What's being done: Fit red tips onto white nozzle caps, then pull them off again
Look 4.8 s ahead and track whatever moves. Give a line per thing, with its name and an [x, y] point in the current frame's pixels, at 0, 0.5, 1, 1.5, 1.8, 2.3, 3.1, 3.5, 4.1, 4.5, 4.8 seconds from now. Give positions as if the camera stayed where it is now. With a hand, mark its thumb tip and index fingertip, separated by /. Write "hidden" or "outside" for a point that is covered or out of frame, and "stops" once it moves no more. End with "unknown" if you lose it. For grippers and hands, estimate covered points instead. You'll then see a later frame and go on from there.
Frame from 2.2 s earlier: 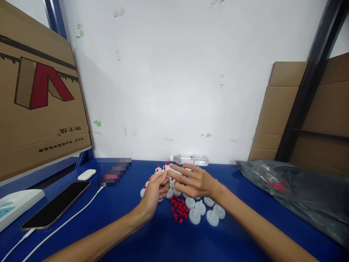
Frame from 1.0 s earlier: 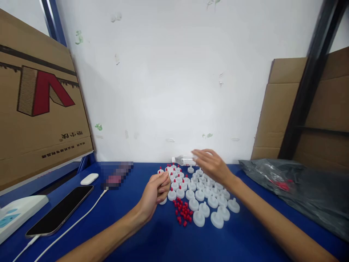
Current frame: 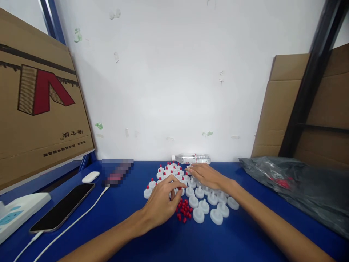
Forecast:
white nozzle cap: hidden hidden hidden [174, 174] [175, 179] [177, 181] [176, 182] [176, 181] [176, 182] [195, 159] hidden
left hand: [182, 190]/[189, 189] [186, 197]/[191, 197] [183, 191]/[186, 195] [174, 178]/[177, 173] [174, 179]/[175, 180] [174, 181]/[176, 181] [173, 176]/[168, 188] [171, 177]/[168, 186] [171, 177]/[170, 181] [168, 176]/[164, 187] [180, 189]/[181, 191]
right hand: [190, 171]/[187, 173] [189, 169]/[189, 175] [187, 174]/[187, 178] [184, 174]/[177, 169] [178, 182]/[170, 175] [177, 186]/[172, 177] [179, 179]/[174, 178] [180, 177]/[172, 177] [182, 178]/[167, 176] [194, 162]/[190, 158] [188, 170]/[188, 175]

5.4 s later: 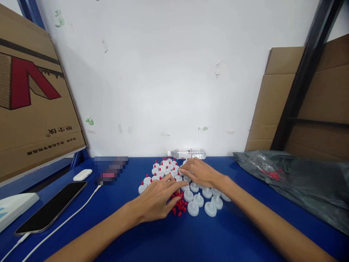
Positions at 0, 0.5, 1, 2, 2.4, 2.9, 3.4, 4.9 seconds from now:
white nozzle cap: hidden hidden [176, 172] [175, 173] [186, 160] hidden hidden hidden
left hand: [179, 199]/[188, 186] [173, 182]/[179, 178] [175, 181]/[176, 180] [171, 173]/[168, 184] [171, 178]/[167, 186] [181, 203]/[182, 204] [167, 175]/[166, 179] [168, 170]/[169, 176]
right hand: [180, 171]/[184, 177] [181, 168]/[180, 171] [179, 174]/[176, 171] [176, 173]/[172, 172] [183, 161]/[183, 158] [176, 175]/[175, 174] [174, 184]/[176, 184] [170, 178]/[165, 167]

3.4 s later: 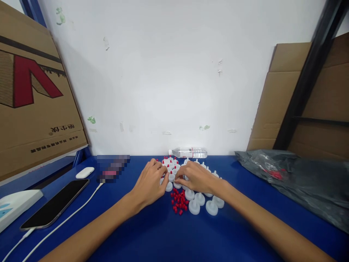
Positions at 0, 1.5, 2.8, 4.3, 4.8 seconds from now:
left hand: [168, 173]/[168, 178] [169, 169]/[170, 174] [170, 179]/[169, 179] [169, 180]/[170, 185] [165, 179]/[159, 185]
right hand: [176, 182]/[177, 182] [172, 176]/[166, 165] [179, 170]/[178, 172] [174, 173]/[174, 171] [170, 183]/[169, 185]

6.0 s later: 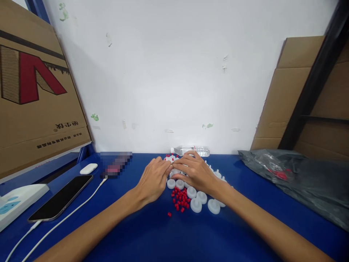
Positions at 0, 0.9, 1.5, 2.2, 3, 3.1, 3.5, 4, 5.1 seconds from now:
white nozzle cap: [174, 173] [190, 156] hidden hidden hidden hidden hidden hidden hidden
left hand: [171, 167]/[168, 176] [165, 158]/[158, 173] [161, 159]/[163, 163] [173, 183]/[168, 188] [162, 164]/[165, 167] [162, 164]/[166, 166] [162, 164]/[166, 166] [162, 165]/[166, 166] [159, 176]/[147, 182]
right hand: [172, 177]/[172, 169] [187, 159]/[183, 156] [166, 187]/[166, 188] [188, 159]/[184, 158] [157, 226]/[155, 207] [151, 246]/[148, 224] [167, 214]/[163, 214] [167, 210]/[159, 206] [184, 174]/[181, 171]

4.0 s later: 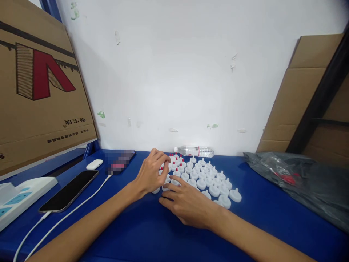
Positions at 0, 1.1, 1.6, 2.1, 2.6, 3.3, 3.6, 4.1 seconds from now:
white nozzle cap: hidden [157, 173] [181, 176] [224, 151] [218, 166] stops
white nozzle cap: hidden hidden hidden hidden [168, 170] [186, 173] [186, 174] [231, 152]
left hand: [167, 163]/[171, 165] [164, 174]/[152, 179] [178, 168]/[173, 178] [180, 184]/[181, 184] [170, 171]/[166, 174] [180, 170]/[181, 169] [181, 172]/[179, 174] [182, 182]/[180, 186]
right hand: [171, 207]/[163, 204] [189, 173]/[185, 170] [181, 179]/[178, 172] [222, 151]/[221, 149] [216, 158]/[220, 164] [184, 179]/[183, 170] [184, 179]/[180, 172] [227, 152]/[227, 151]

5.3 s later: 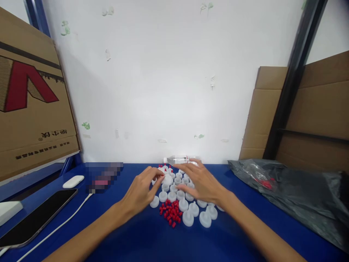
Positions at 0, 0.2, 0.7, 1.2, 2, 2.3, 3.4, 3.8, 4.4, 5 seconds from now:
white nozzle cap: [167, 180] [172, 187] [201, 161] [211, 174] stops
white nozzle cap: hidden hidden hidden hidden [160, 180] [171, 182] [217, 160] [223, 183] [218, 187] [218, 187]
white nozzle cap: hidden hidden hidden hidden hidden hidden [141, 188] [141, 188] [148, 184] [155, 180]
small red tip: hidden hidden hidden hidden hidden hidden [142, 183] [142, 183] [149, 176] [156, 171]
left hand: [161, 177]/[163, 179] [167, 186]/[168, 186] [164, 184]/[162, 193] [169, 192]/[171, 194] [161, 182]/[161, 184] [165, 181]/[167, 180] [172, 202]/[175, 205] [167, 195]/[174, 193] [155, 188]/[147, 197] [153, 176]/[159, 174]
right hand: [178, 185]/[175, 166] [169, 195]/[168, 185] [197, 162]/[195, 158] [209, 169]/[212, 171] [196, 161]/[196, 164] [173, 188]/[170, 174] [217, 162]/[214, 159] [220, 184]/[222, 181] [210, 170]/[218, 178] [211, 166]/[219, 175]

